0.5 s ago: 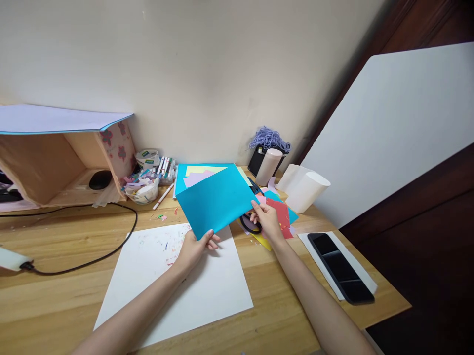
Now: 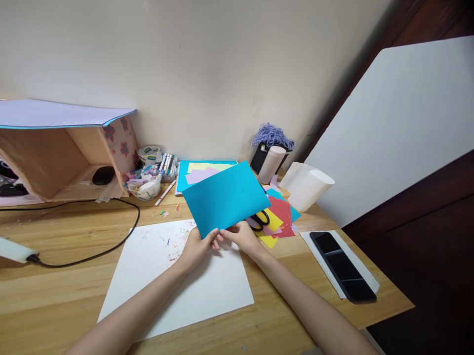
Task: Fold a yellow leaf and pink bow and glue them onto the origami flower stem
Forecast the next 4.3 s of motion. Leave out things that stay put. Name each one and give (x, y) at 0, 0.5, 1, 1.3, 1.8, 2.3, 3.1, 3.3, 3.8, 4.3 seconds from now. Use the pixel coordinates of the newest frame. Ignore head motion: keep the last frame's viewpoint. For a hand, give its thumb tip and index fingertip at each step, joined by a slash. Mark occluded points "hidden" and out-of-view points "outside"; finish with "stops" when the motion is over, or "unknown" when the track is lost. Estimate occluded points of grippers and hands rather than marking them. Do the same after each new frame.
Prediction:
blue paper sheet: (225, 198) (221, 197) (227, 202) (220, 195) (211, 202) (230, 193) (226, 196) (238, 199) (223, 194) (220, 210)
left hand: (222, 227)/(222, 239) (217, 225)/(217, 240) (214, 225)/(207, 242) (213, 223)/(215, 226) (210, 226)/(209, 241) (194, 217)/(193, 221) (212, 223)/(208, 237) (216, 229)/(211, 241) (204, 219)/(196, 231) (193, 224)/(183, 232)
right hand: (220, 231)/(220, 236) (251, 207)/(251, 210) (251, 210)/(251, 213) (239, 210)/(242, 213) (230, 220)/(233, 222) (245, 208)/(254, 215) (225, 224)/(226, 225) (220, 232)/(218, 236) (241, 214)/(242, 220) (258, 202)/(254, 201)

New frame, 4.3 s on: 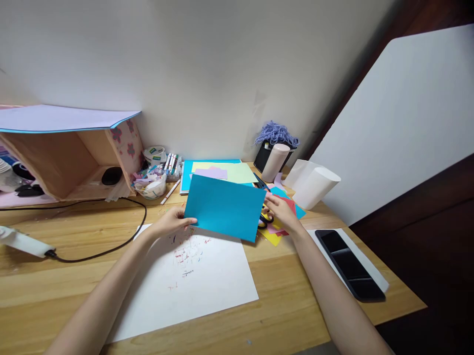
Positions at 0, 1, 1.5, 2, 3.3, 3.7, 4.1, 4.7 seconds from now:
blue paper sheet: (224, 208) (214, 241) (216, 236) (215, 250) (217, 254) (202, 263) (200, 263) (205, 268)
right hand: (262, 200)/(258, 199) (233, 238)/(234, 241) (228, 239)/(225, 230) (224, 259)/(227, 246) (225, 233)/(225, 247) (216, 236)/(228, 245) (241, 237)/(252, 243) (237, 225)/(246, 232)

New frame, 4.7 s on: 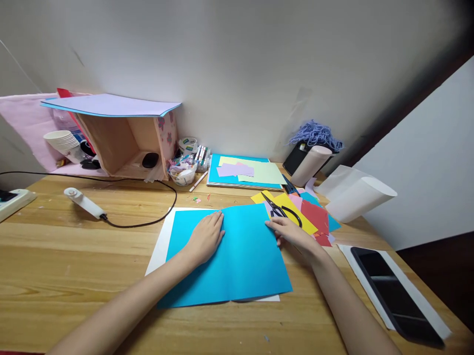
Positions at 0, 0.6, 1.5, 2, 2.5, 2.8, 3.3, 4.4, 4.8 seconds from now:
blue paper sheet: (227, 256) (227, 258) (227, 252) (225, 241) (224, 241) (224, 241) (224, 237) (221, 231) (224, 225)
left hand: (226, 231)/(225, 217) (222, 223)/(223, 211) (219, 221)/(219, 208) (221, 230)/(220, 210) unknown

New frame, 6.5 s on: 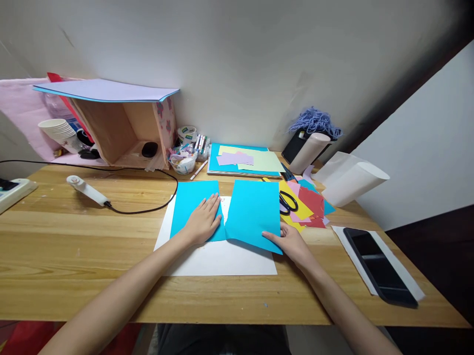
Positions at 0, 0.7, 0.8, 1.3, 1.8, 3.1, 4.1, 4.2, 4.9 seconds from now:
blue paper sheet: (224, 213) (201, 214) (197, 215) (211, 219) (220, 208) (229, 230) stops
blue paper half-sheet: hidden (255, 206) (244, 200) (211, 217) (220, 208) (229, 230) stops
stack of colored paper sheets: (243, 160) (243, 160) (243, 160) (243, 160) (243, 160) (243, 160) (245, 152) stops
right hand: (263, 232)/(263, 226) (269, 214)/(264, 213) (259, 206)/(254, 206) (227, 219)/(223, 211) (241, 207)/(240, 197) (250, 198)/(250, 196) (263, 165)/(256, 163) (260, 167)/(256, 165) (253, 164)/(255, 169)

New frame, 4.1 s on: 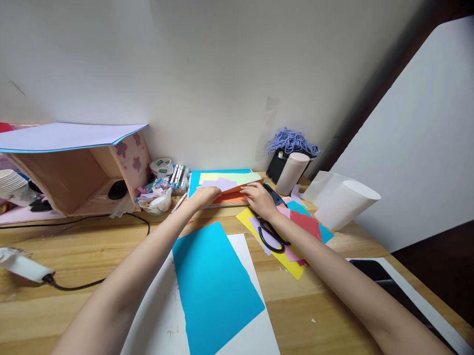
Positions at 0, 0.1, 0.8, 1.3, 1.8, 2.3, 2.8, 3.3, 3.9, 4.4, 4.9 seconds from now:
orange paper sheet: (231, 195) (231, 195) (231, 195) (231, 195) (231, 195) (231, 195) hidden hidden (226, 197) (237, 220) (178, 246)
left hand: (220, 195)/(219, 197) (218, 190)/(218, 195) (220, 195)/(219, 194) (220, 192)/(231, 187) (218, 195)/(221, 199) (213, 187)/(221, 189) (215, 192)/(224, 193) (216, 193)/(226, 194) (212, 192)/(227, 192) (198, 193)/(204, 192) (135, 230)/(176, 233)
right hand: (247, 196)/(239, 193) (244, 197)/(239, 195) (236, 195)/(240, 199) (237, 191)/(236, 197) (235, 203)/(233, 203) (233, 202)/(233, 202) (237, 197)/(235, 199) (236, 195)/(236, 197) (245, 194)/(241, 199) (276, 202)/(272, 202) (242, 273)/(220, 276)

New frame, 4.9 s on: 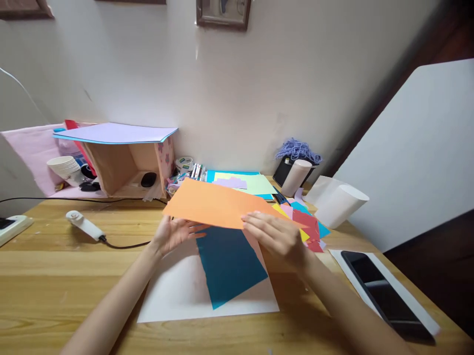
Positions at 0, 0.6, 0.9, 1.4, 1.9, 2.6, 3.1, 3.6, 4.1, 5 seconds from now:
orange paper sheet: (218, 205) (231, 228) (231, 228) (235, 229) (231, 233) (228, 237) (228, 241) (227, 241) (225, 238) (226, 185)
left hand: (176, 203)/(202, 211) (202, 229)/(204, 227) (202, 226)/(202, 224) (211, 232)/(214, 227) (215, 233)/(225, 235) (217, 234)/(222, 234) (216, 236)/(221, 228) (214, 236)/(218, 231) (209, 233)/(214, 229) (209, 162)/(211, 164)
right hand: (257, 231)/(242, 231) (271, 219)/(276, 212) (272, 228)/(280, 232) (273, 221)/(272, 221) (228, 261)/(223, 263) (246, 231)/(237, 230) (239, 239)/(235, 232) (239, 238)/(236, 232) (244, 233)/(240, 226) (253, 179)/(248, 171)

